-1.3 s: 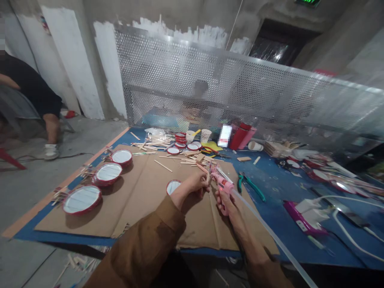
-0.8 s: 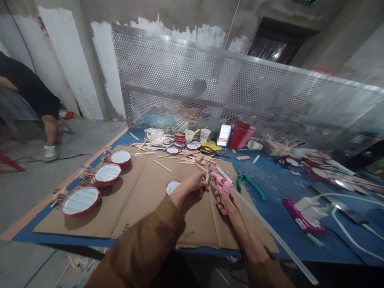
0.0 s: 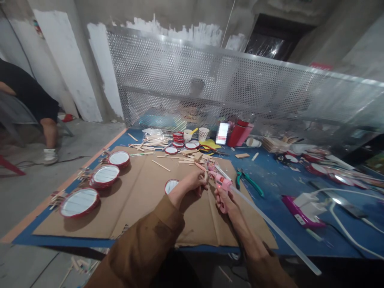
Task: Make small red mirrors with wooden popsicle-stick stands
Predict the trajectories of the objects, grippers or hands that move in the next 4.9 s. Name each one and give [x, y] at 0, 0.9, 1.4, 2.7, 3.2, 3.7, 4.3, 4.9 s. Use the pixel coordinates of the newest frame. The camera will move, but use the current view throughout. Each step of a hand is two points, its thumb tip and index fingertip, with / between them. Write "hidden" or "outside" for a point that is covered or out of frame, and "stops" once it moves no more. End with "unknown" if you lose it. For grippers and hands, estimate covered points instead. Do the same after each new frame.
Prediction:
right hand: [217, 188]/[214, 194] [217, 188]/[215, 194] [217, 188]/[216, 197] [216, 188]/[217, 198] [217, 188]/[216, 199] [216, 189]/[216, 200] [215, 189]/[216, 202] [216, 189]/[216, 198]

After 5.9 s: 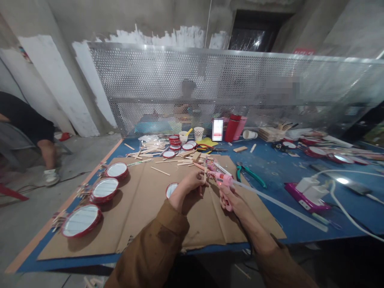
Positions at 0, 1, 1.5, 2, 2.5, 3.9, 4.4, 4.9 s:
pink hot glue gun: [223, 179] [227, 178] [228, 178] [229, 178] [271, 185] [280, 202] stops
wooden popsicle stick: [205, 173] [207, 175] [207, 175] [207, 175] [206, 173] [200, 165] stops
left hand: [208, 184]/[211, 176] [209, 185]/[211, 176] [209, 185]/[212, 176] [209, 186]/[210, 182] [210, 186]/[206, 182] [202, 178]/[204, 177] [201, 179]/[203, 180] [202, 178]/[202, 175]
right hand: [219, 185]/[221, 196] [222, 182]/[223, 194] [223, 182]/[223, 193] [225, 183]/[222, 192] [262, 193]/[266, 203] [201, 184]/[199, 189] [199, 173]/[199, 175] [197, 173]/[197, 174]

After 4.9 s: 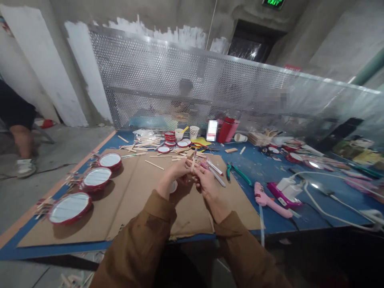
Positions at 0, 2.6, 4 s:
wooden popsicle stick: [193, 163] [191, 192] hidden
left hand: [195, 174]/[196, 171] [162, 155]/[164, 156] [156, 155]/[161, 159]
right hand: [191, 168]/[190, 169] [196, 197]/[197, 205] [165, 191]/[172, 172]

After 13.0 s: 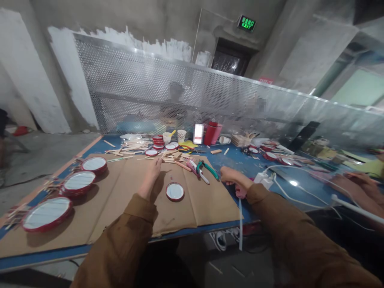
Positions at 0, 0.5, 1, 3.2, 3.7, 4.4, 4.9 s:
left hand: [161, 159]/[164, 163] [160, 159]/[164, 163] [163, 160]/[166, 165] [171, 164]/[173, 170] [172, 165]/[174, 170] stops
right hand: [223, 182]/[224, 183] [219, 176]/[219, 178] [216, 172]/[214, 172] [221, 167]/[224, 167] [221, 174]/[222, 174] [206, 157]/[207, 157] [205, 158]/[206, 158]

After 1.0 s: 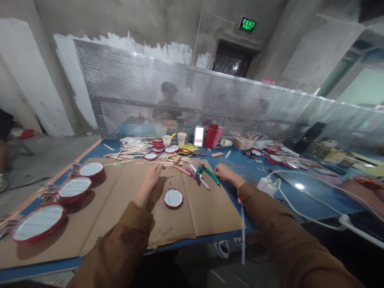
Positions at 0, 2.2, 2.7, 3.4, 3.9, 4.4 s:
left hand: [162, 165]/[165, 170] [170, 169]/[172, 174] [171, 170]/[174, 175] stops
right hand: [218, 176]/[216, 177] [223, 171]/[226, 171] [222, 179]/[223, 179] [207, 160]/[208, 160] [207, 162]/[208, 162] [209, 162]/[211, 164]

